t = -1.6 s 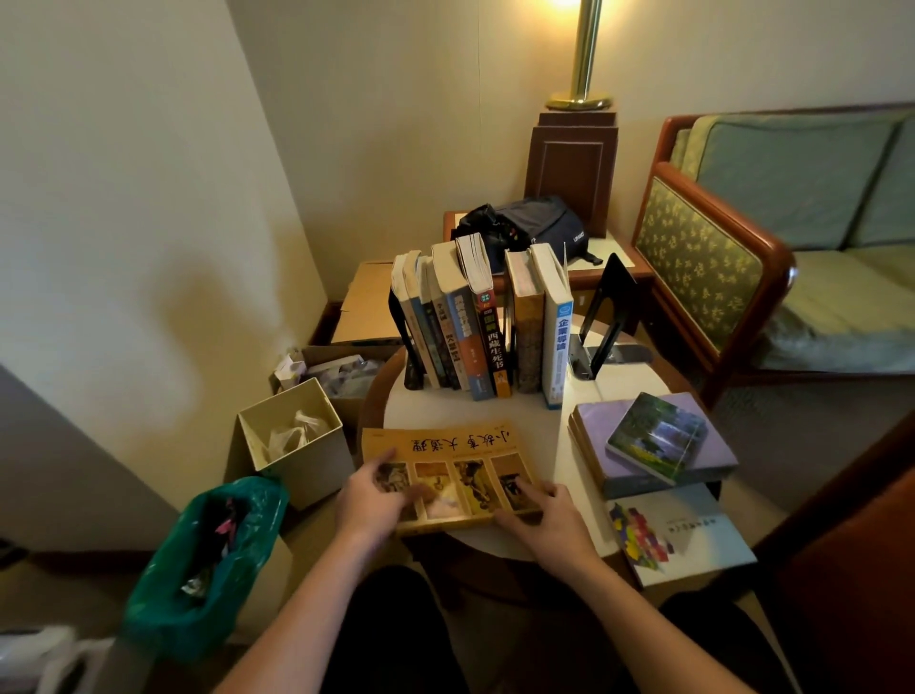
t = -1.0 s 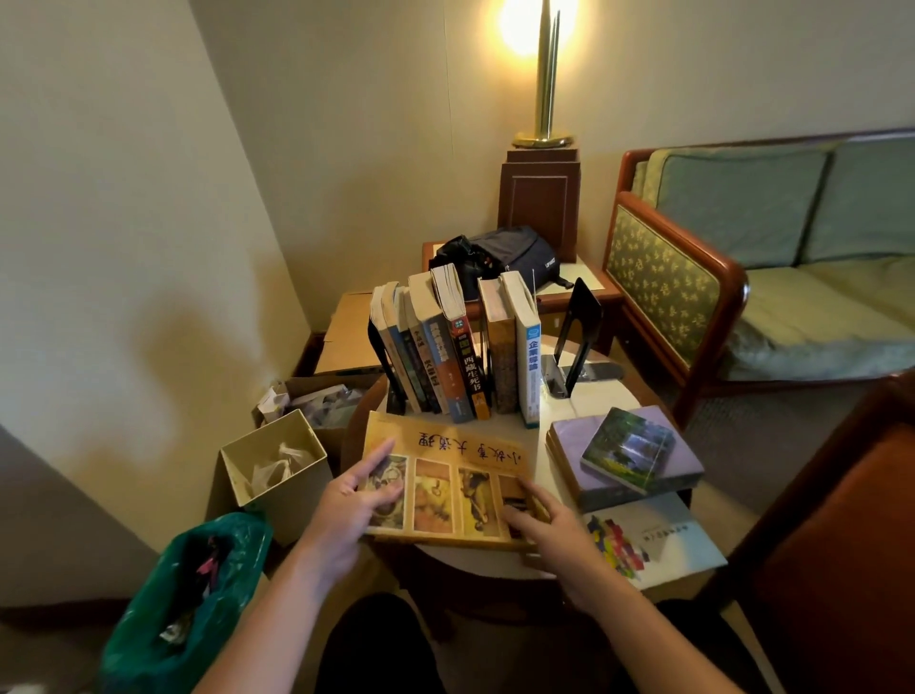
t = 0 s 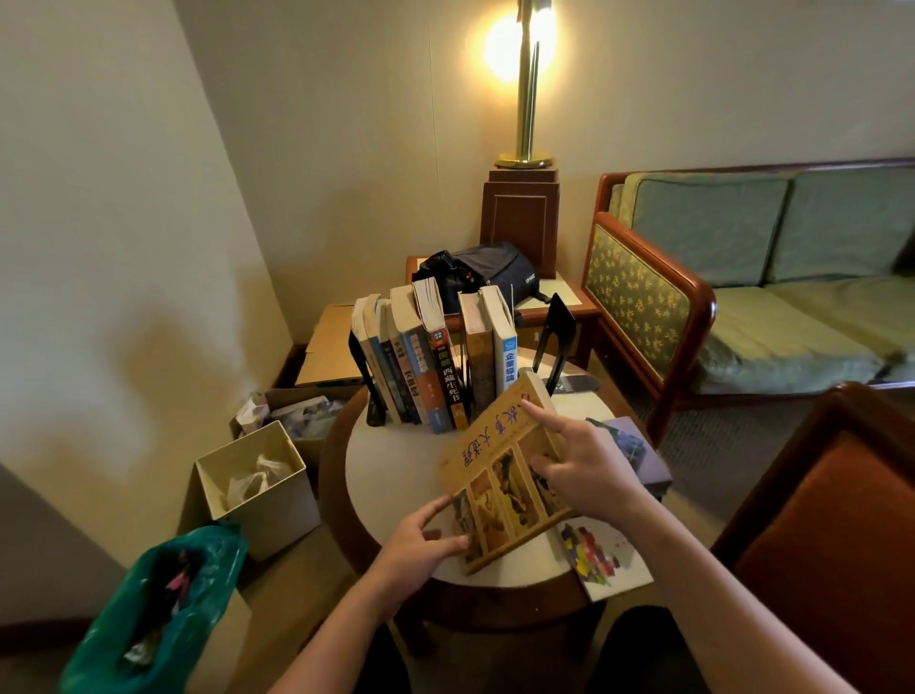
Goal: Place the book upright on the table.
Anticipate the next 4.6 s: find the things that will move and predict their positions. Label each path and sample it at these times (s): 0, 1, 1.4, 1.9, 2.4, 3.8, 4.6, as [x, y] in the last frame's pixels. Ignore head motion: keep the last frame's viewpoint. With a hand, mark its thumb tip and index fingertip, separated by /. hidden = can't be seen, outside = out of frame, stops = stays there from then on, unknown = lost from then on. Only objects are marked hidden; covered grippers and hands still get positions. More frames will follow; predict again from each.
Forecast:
yellow illustrated book: [503, 472] [552, 437] [588, 367] [599, 368] [561, 346] [515, 335] [515, 335]
small dark waterfall-cover book: [623, 445] [623, 445] [623, 445] [623, 445] [623, 445] [623, 445] [568, 465]
left hand: [475, 536]/[454, 486] [472, 521]/[440, 479] [465, 487]/[432, 450] [465, 479]/[433, 446] [465, 471]/[433, 438] [464, 471]/[433, 438] [506, 485]/[495, 472]
right hand: [534, 458]/[526, 392] [576, 405]/[549, 344] [612, 342]/[597, 285] [638, 348]/[629, 297] [585, 325]/[584, 281] [544, 358]/[549, 338] [561, 504]/[577, 464]

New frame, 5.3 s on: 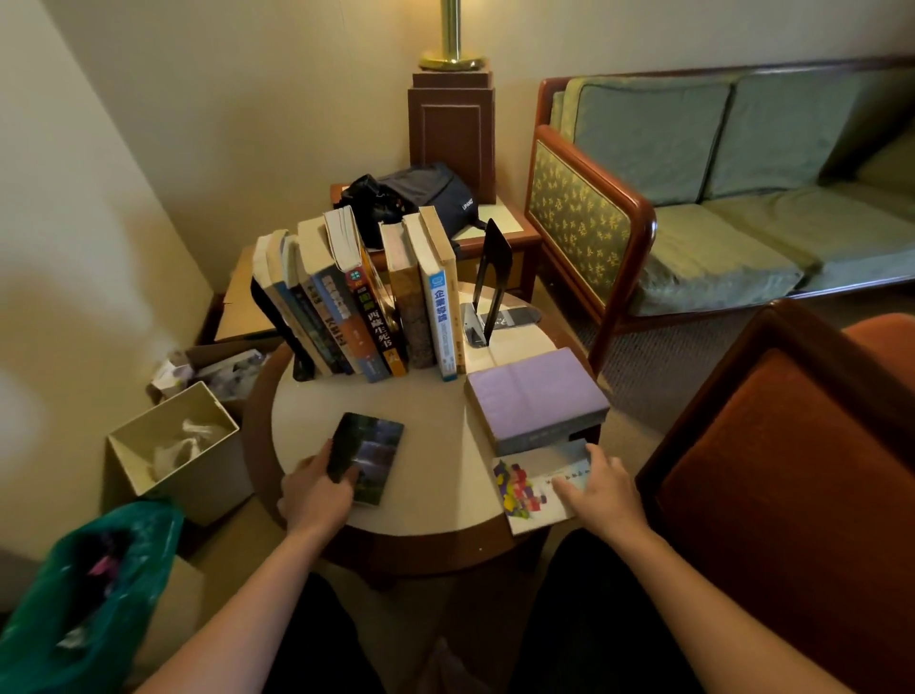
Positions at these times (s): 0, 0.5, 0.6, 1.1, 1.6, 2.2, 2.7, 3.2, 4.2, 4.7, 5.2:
small dark waterfall-cover book: [363, 456] [335, 446] stops
thin pale blue book with colorful art: [545, 485] [448, 492] [438, 491] [414, 457] [405, 456] stops
thick purple book: [536, 398] [536, 398] [536, 398] [536, 398] [532, 395] [538, 409] [541, 411] [529, 391] [477, 288] [465, 299] [462, 292]
left hand: [354, 462]/[333, 435] [444, 528]/[437, 466] [443, 540]/[447, 476] [427, 487]/[414, 445] [492, 407]/[482, 395] [504, 416]/[482, 380] [513, 436]/[501, 418] [451, 292]/[453, 259] [440, 244]/[436, 223] [435, 246]/[432, 224] [432, 244]/[429, 225]
right hand: [556, 478]/[588, 445] [486, 474]/[488, 447] [474, 470]/[477, 445] [555, 404]/[551, 390] [563, 389]/[591, 364] [558, 410]/[595, 398] [559, 390]/[577, 316] [528, 361]/[516, 309] [472, 261]/[459, 216] [451, 263]/[456, 242] [455, 285]/[477, 243]

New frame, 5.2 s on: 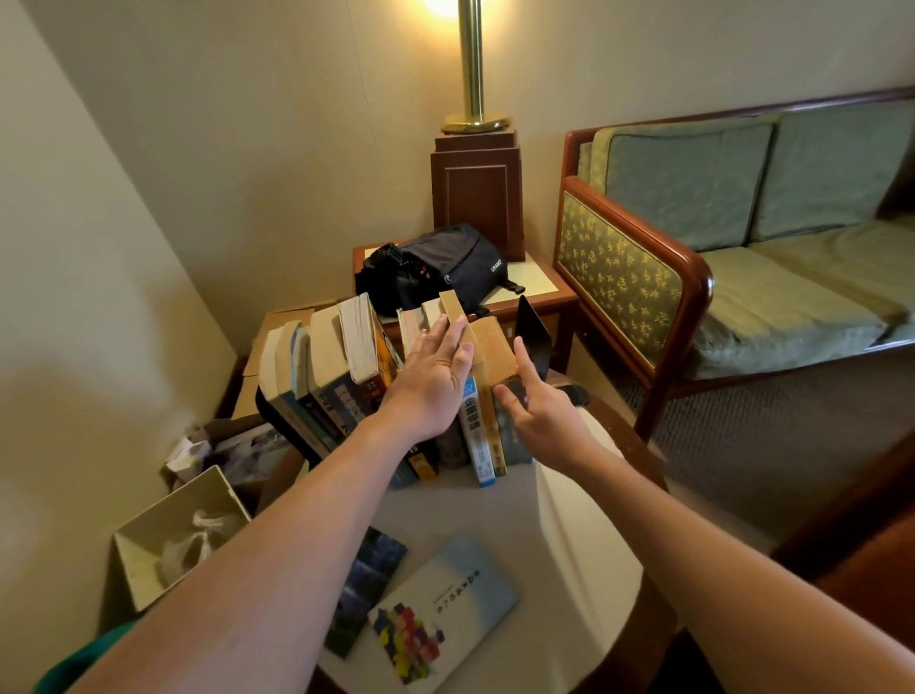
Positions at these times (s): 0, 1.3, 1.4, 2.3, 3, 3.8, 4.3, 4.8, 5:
thin pale blue book with colorful art: [443, 612] [457, 641] [456, 648] [476, 619] [572, 542] [531, 414] stops
left hand: [465, 342]/[461, 315] [456, 668]/[422, 574] [448, 658]/[415, 574] [432, 580]/[444, 558] [481, 555]/[465, 516] [496, 549]/[470, 497] [496, 548]/[470, 498] [496, 553]/[468, 499] [475, 544]/[479, 538]
right hand: [495, 388]/[517, 335] [474, 655]/[490, 559] [478, 655]/[492, 560] [520, 590]/[515, 520] [598, 521]/[577, 485] [532, 422]/[521, 353] [538, 431]/[524, 357] [530, 518]/[506, 453] [507, 577]/[470, 518]

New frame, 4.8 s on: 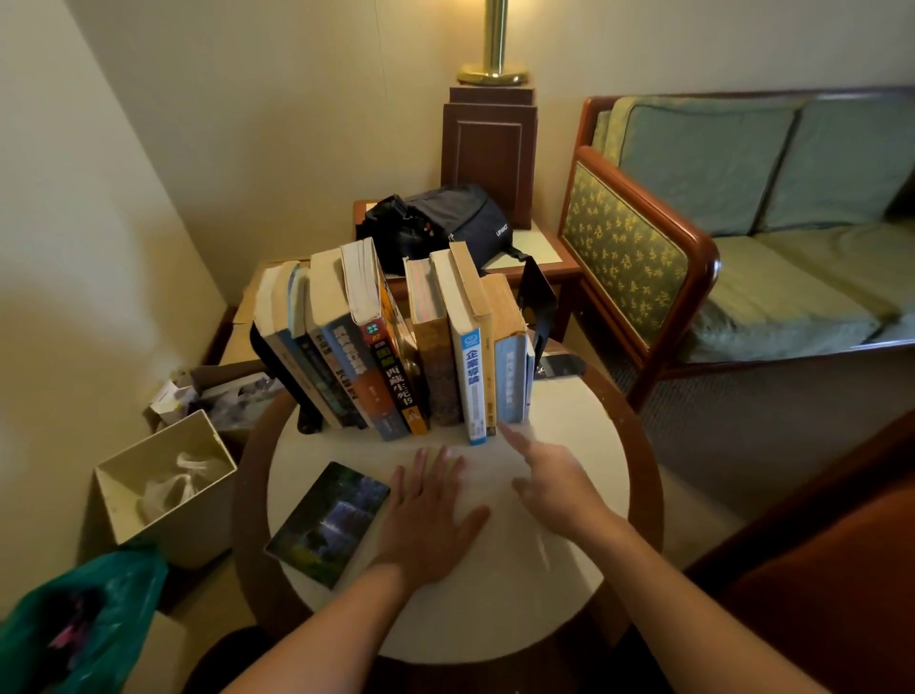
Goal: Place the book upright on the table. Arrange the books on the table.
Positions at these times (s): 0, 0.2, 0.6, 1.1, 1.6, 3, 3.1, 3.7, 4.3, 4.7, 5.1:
small dark waterfall-cover book: [327, 522] [327, 522] [340, 507] [370, 526] [390, 534] [587, 367] [576, 348] [529, 359] [530, 372] [525, 391] [525, 391]
left hand: [483, 506]/[459, 455] [464, 496]/[468, 492] [358, 528]/[310, 489] [384, 561]/[338, 490] [400, 575]/[348, 485] [500, 370]/[467, 298] [493, 358]/[472, 295] [467, 368]/[472, 296] [463, 368]/[468, 298] [438, 425]/[384, 368] [347, 390]/[268, 382]
right hand: [520, 475]/[502, 410] [493, 529]/[461, 472] [424, 568]/[415, 494] [404, 542]/[408, 495] [431, 549]/[442, 509] [611, 382]/[615, 327] [598, 362]/[599, 309] [542, 380]/[531, 306] [547, 397]/[538, 328] [496, 318]/[487, 265] [330, 296]/[320, 249]

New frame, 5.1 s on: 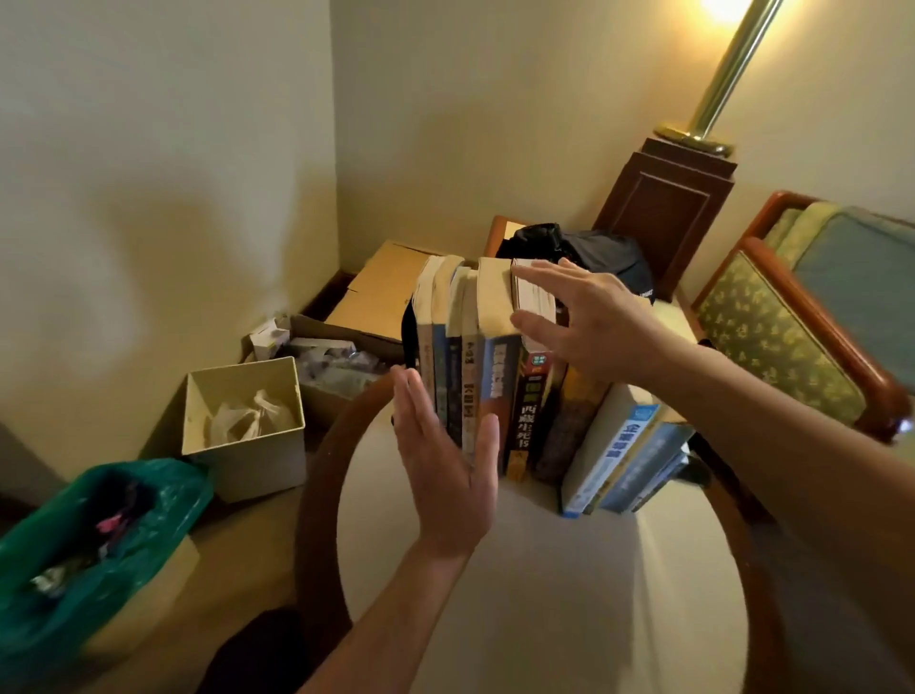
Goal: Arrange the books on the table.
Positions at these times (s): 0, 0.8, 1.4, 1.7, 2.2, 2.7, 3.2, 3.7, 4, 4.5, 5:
bunch of assorted paperback books: [483, 358] [479, 345] [473, 343] [473, 340] [478, 337] [478, 336] [477, 333] [482, 332] [481, 346] stops
left hand: [489, 415]/[410, 372] [490, 352]/[408, 342] [474, 348]/[406, 338] [474, 344]/[410, 331] [516, 355]/[425, 341] [515, 346]/[432, 338] [521, 356]/[438, 339] [462, 293]/[419, 248] [482, 304]/[471, 275] [507, 307]/[505, 282] [537, 302]/[537, 278]
right hand: [513, 310]/[514, 257] [429, 277]/[446, 262] [418, 278]/[437, 258] [425, 278]/[441, 258] [466, 271]/[470, 247] [478, 269]/[479, 232] [473, 267]/[473, 240] [497, 355]/[547, 284] [474, 457]/[546, 385] [480, 442]/[539, 376] [506, 455]/[513, 394]

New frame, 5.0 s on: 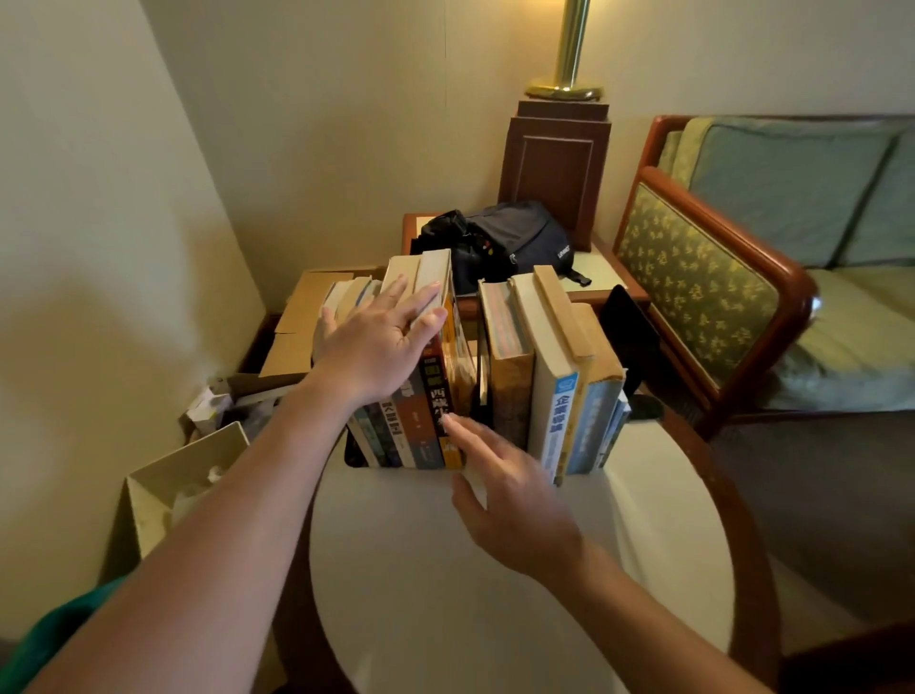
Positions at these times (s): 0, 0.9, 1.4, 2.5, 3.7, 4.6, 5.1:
thick brown-spined book: [508, 362] [508, 362] [508, 362] [512, 383] [518, 440] [502, 445] [512, 420]
right hand: [453, 468]/[442, 406] [548, 385]/[578, 394] [542, 377]/[584, 386] [503, 429]/[529, 426] [513, 434]/[532, 341] [527, 442]/[515, 338] [541, 370]/[517, 284]

